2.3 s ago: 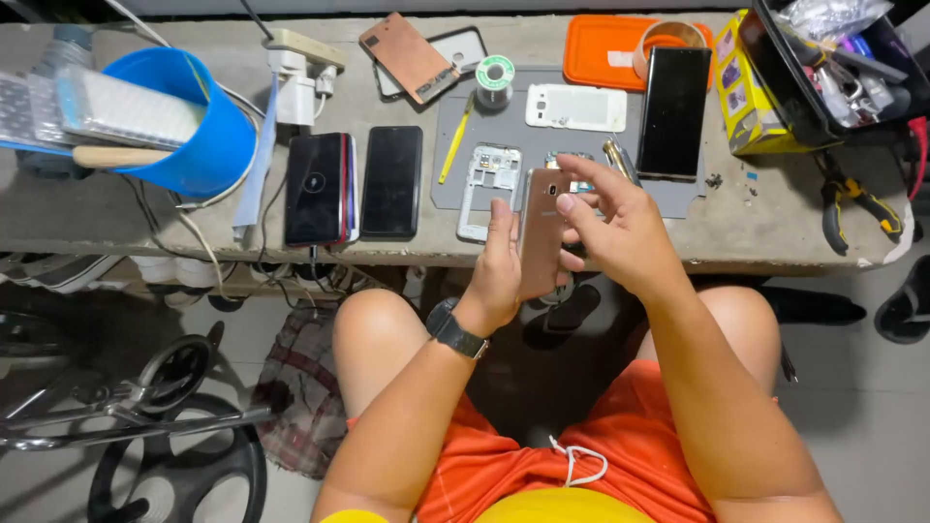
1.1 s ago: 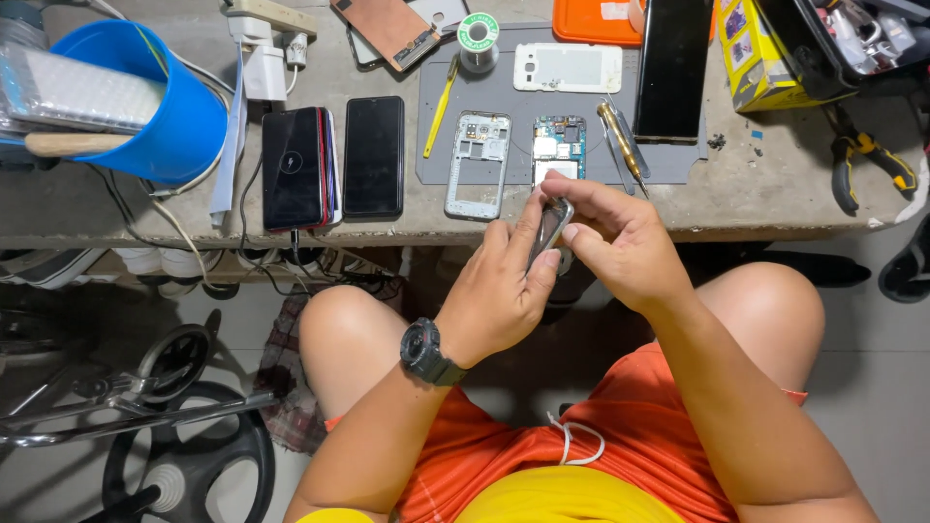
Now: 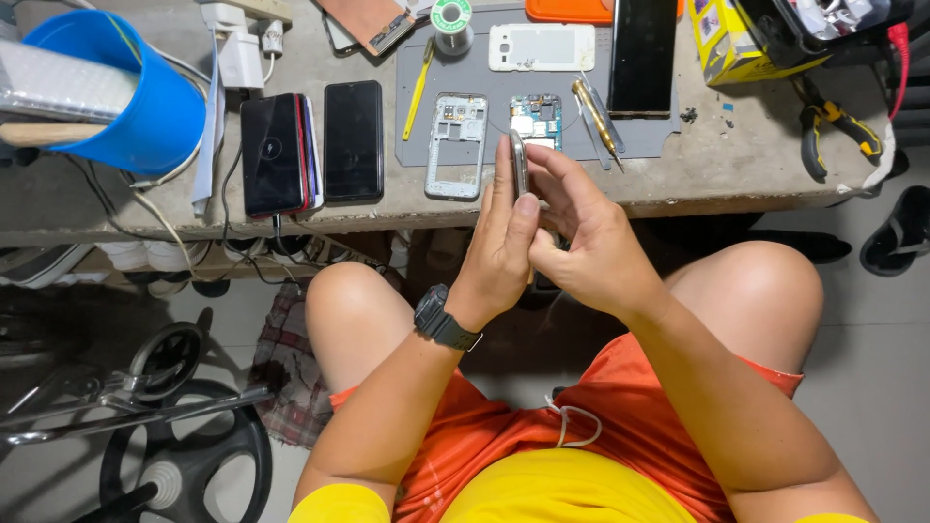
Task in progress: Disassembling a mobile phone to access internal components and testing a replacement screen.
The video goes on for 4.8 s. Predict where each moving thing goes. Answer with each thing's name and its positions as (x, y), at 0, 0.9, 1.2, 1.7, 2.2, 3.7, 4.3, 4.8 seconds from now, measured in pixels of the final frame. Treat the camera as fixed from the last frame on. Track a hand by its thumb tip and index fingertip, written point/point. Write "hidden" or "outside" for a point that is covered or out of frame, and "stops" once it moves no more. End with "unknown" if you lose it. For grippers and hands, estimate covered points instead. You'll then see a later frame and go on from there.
gold Samsung phone body: (519, 182) (488, 189) (482, 178) (466, 173) (449, 186) (491, 182) (475, 175) (442, 166)
gold phone back cover: (523, 182) (495, 185) (516, 151) (517, 140) (479, 152) (512, 147) (508, 139) (478, 133)
black Samsung battery: hidden hidden (494, 196) (470, 196) (451, 206) (508, 206) (559, 164) (581, 159)
left hand: (526, 200)/(499, 129) (489, 176)/(519, 168) (455, 160)/(496, 148) (387, 139)/(483, 129) (388, 146)/(463, 140) (495, 164)/(516, 163) (431, 150)/(482, 138) (388, 141)/(436, 123)
right hand: (538, 233)/(528, 145) (546, 244)/(509, 197) (573, 212)/(529, 179) (577, 187)/(548, 162) (472, 226)/(469, 221) (530, 189)/(505, 183) (573, 157)/(566, 137) (588, 146)/(569, 142)

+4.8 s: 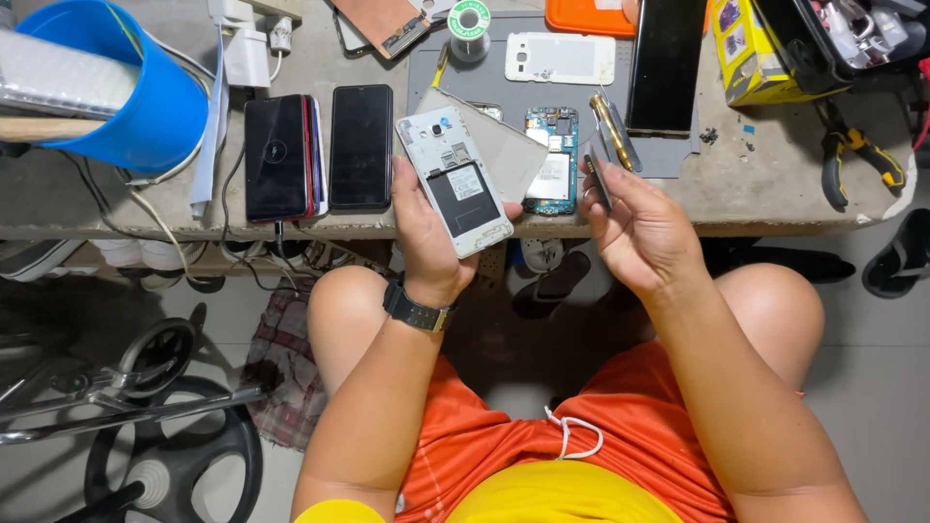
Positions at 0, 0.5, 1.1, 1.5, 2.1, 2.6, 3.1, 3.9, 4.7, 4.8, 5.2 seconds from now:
gold Samsung phone body: (455, 182) (411, 168) (465, 178) (466, 179) (463, 170) (438, 182) (178, 119) hidden (104, 79) stops
gold phone back cover: (494, 150) (450, 140) (513, 155) (513, 155) (473, 152) (446, 176) (177, 115) hidden (103, 76) stops
black Samsung battery: (599, 180) (600, 160) (596, 157) (546, 202) (497, 232) (529, 210) (534, 208) (530, 202) (647, 144) (653, 158) (654, 169)
stripped phone with exposed blue circuit board: (551, 160) (551, 160) (551, 160) (551, 160) (551, 160) (551, 160) (551, 160) (551, 160) (551, 160) (551, 160) (563, 146)
left hand: (401, 155)/(450, 136) (376, 143)/(403, 128) (475, 170)/(478, 162) (467, 173)/(468, 161) (470, 157)/(492, 134) (470, 173)/(469, 133) (150, 109)/(127, 76) (104, 22)/(126, 65) (551, 187)/(516, 159) (577, 178)/(513, 136) (567, 173)/(505, 122)
right hand: (607, 167)/(587, 161) (614, 169)/(627, 160) (621, 147)/(625, 137) (547, 178)/(547, 172) (494, 235)/(499, 230) (552, 190)/(553, 186) (550, 187)/(550, 180) (541, 181)/(541, 171) (650, 132)/(651, 112) (661, 144)/(653, 127) (668, 157)/(645, 137)

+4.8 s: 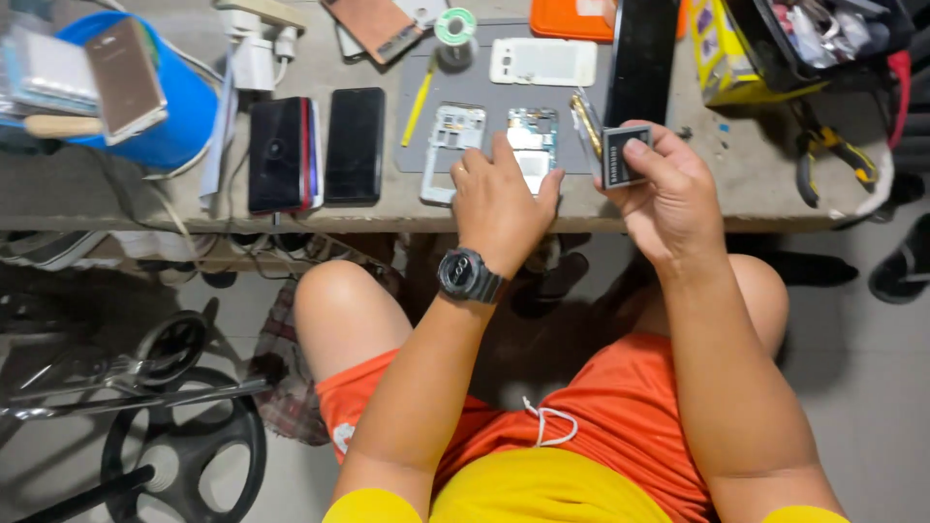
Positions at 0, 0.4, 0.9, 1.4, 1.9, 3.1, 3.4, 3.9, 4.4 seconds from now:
black Samsung battery: (626, 157) (628, 167) (621, 162) (578, 183) (484, 199) (487, 205) stops
stripped phone with exposed blue circuit board: (532, 150) (536, 144) (545, 136) (513, 152) (460, 155) (449, 163) (450, 165) (450, 165) (458, 164)
left hand: (555, 176)/(494, 136) (550, 172)/(489, 123) (550, 164)/(506, 140) (520, 168)/(516, 144) (450, 173)/(482, 140) (435, 204)/(472, 154) stops
right hand: (632, 143)/(627, 127) (639, 155)/(620, 137) (631, 148)/(619, 129) (580, 204)/(559, 153) (478, 234)/(478, 183) (474, 233)/(488, 195) (475, 233)/(491, 199) (474, 236)/(496, 199) (480, 240)/(498, 210)

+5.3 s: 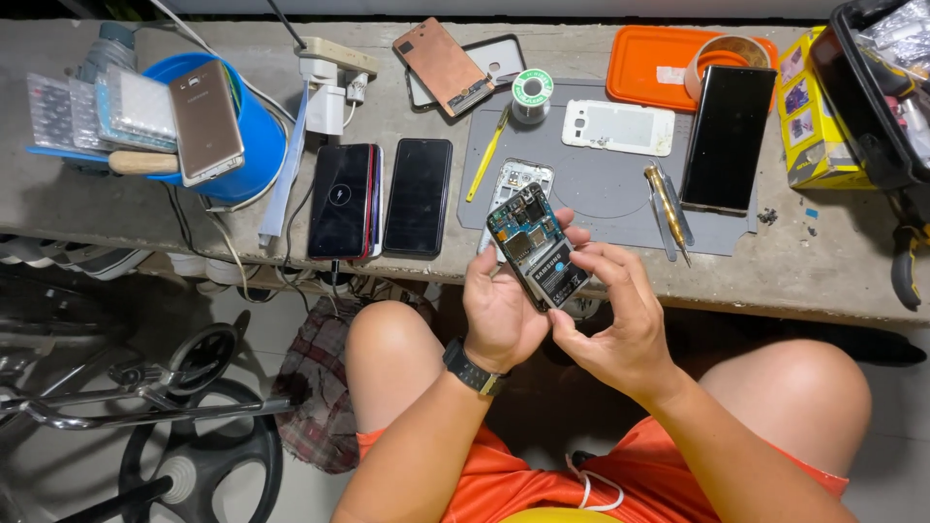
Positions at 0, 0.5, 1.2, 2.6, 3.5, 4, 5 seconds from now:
black Samsung battery: (557, 275) (552, 280) (552, 281) (550, 280) (556, 295) (573, 319) (586, 347)
stripped phone with exposed blue circuit board: (538, 247) (531, 255) (531, 256) (535, 256) (553, 267) (578, 293) (594, 314)
left hand: (489, 246)/(557, 211) (471, 248)/(556, 220) (474, 250)/(559, 222) (483, 243)/(567, 225) (503, 239)/(582, 248) (554, 260)/(605, 296) (590, 319)/(616, 330)
right hand: (554, 306)/(575, 249) (548, 310)/(565, 263) (546, 311)/(565, 264) (547, 310)/(551, 265) (549, 323)/(553, 279) (549, 345)/(583, 242) (565, 383)/(622, 257)

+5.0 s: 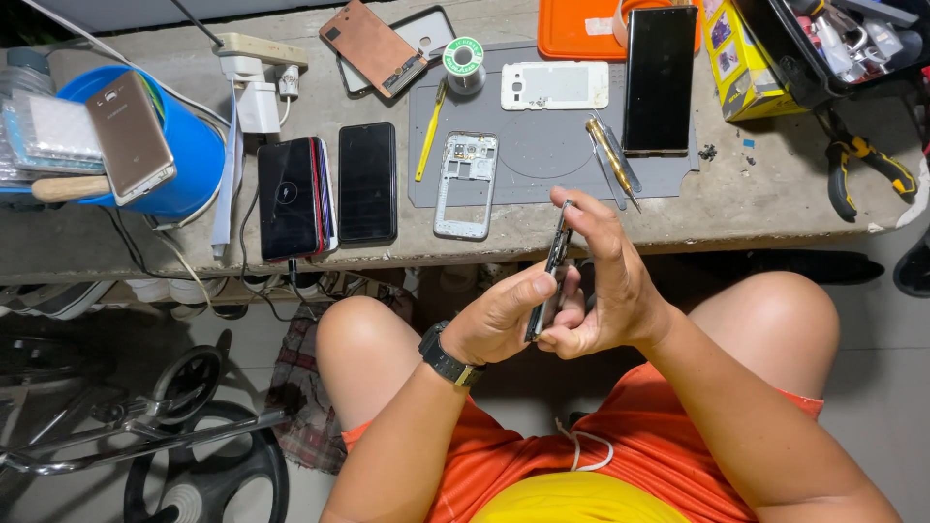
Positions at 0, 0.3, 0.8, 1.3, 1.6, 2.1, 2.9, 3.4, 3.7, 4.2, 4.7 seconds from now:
black Samsung battery: (548, 305) hidden hidden hidden hidden hidden hidden (177, 371) (171, 397) (166, 401) (174, 395)
stripped phone with exposed blue circuit board: (551, 272) (547, 262) (542, 253) (507, 260) (490, 270) (483, 271) (175, 289) (141, 352) (137, 380) (133, 383) (141, 377)
black charging cable: (292, 269) (292, 269) (292, 269) (292, 269) (292, 269) (292, 269) (292, 269) (296, 262) (305, 258) (298, 259) (312, 259)
left hand: (549, 277)/(577, 285) (548, 274)/(573, 272) (549, 265)/(555, 271) (516, 272)/(525, 275) (501, 288)/(514, 271) (499, 288)/(504, 267) (223, 277)/(207, 285) (148, 408)/(183, 336) (151, 445)/(177, 369) (154, 450)/(174, 372) (155, 440)/(179, 366)
right hand: (530, 342)/(565, 209) (529, 329)/(559, 198) (523, 323)/(542, 197) (492, 329)/(510, 205) (477, 338)/(491, 215) (477, 332)/(485, 203) (330, 291)/(337, 271) (309, 248)/(289, 254) (320, 242)/(303, 247) (316, 246)/(303, 248) (327, 243)/(314, 246)

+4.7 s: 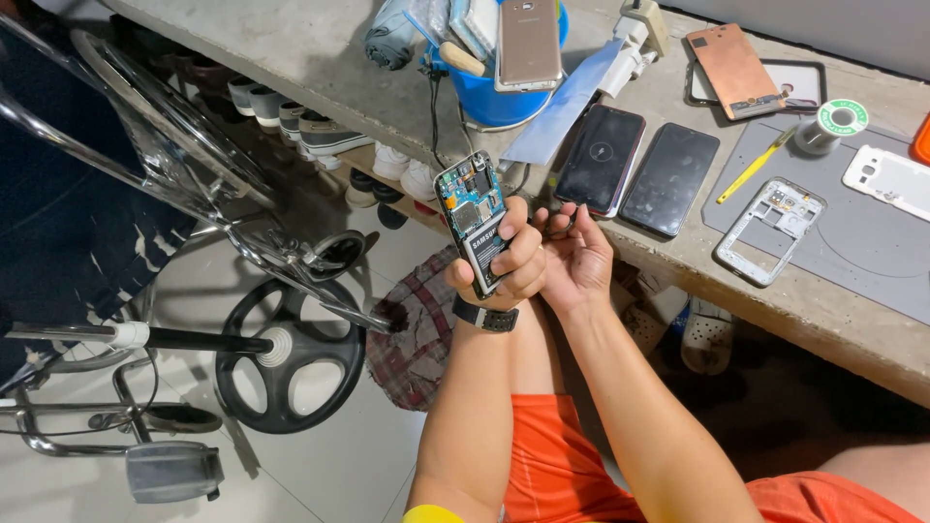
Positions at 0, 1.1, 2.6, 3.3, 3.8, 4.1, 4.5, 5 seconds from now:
black Samsung battery: (488, 253) (558, 227) hidden hidden hidden hidden hidden hidden
stripped phone with exposed blue circuit board: (477, 224) (541, 199) (809, 215) (798, 218) (805, 221) (813, 219) (829, 218) (812, 223)
black charging cable: (570, 212) (620, 282) (882, 320) (876, 312) (860, 309) stops
left hand: (460, 278)/(499, 233) (532, 182)/(555, 194) (821, 191)/(822, 217) (805, 206)/(809, 222) (821, 214)/(817, 229) (835, 223)/(822, 229) (861, 241)/(835, 225) (841, 241)/(819, 231)
right hand: (584, 206)/(570, 203) (635, 288)/(650, 249) (855, 329)/(889, 311) (854, 315)/(860, 314) (840, 317)/(837, 307) stops

